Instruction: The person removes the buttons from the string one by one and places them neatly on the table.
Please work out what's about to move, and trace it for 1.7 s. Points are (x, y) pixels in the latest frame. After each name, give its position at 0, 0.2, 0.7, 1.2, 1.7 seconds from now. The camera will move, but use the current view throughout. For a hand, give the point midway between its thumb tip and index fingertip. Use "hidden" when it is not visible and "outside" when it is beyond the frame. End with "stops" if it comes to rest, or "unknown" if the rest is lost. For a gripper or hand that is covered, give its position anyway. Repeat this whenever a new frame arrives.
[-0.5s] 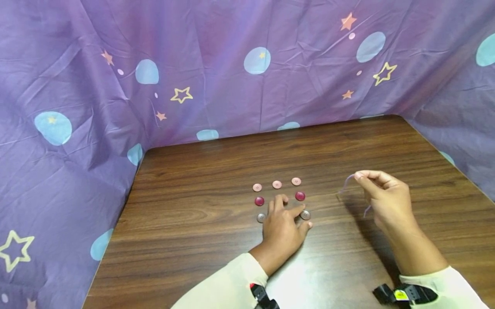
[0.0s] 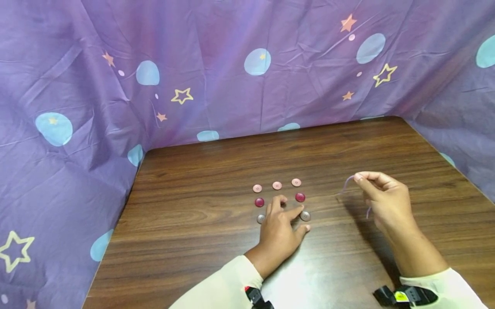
left hand: (312, 214) (311, 214) (302, 209) (285, 203) (268, 197)

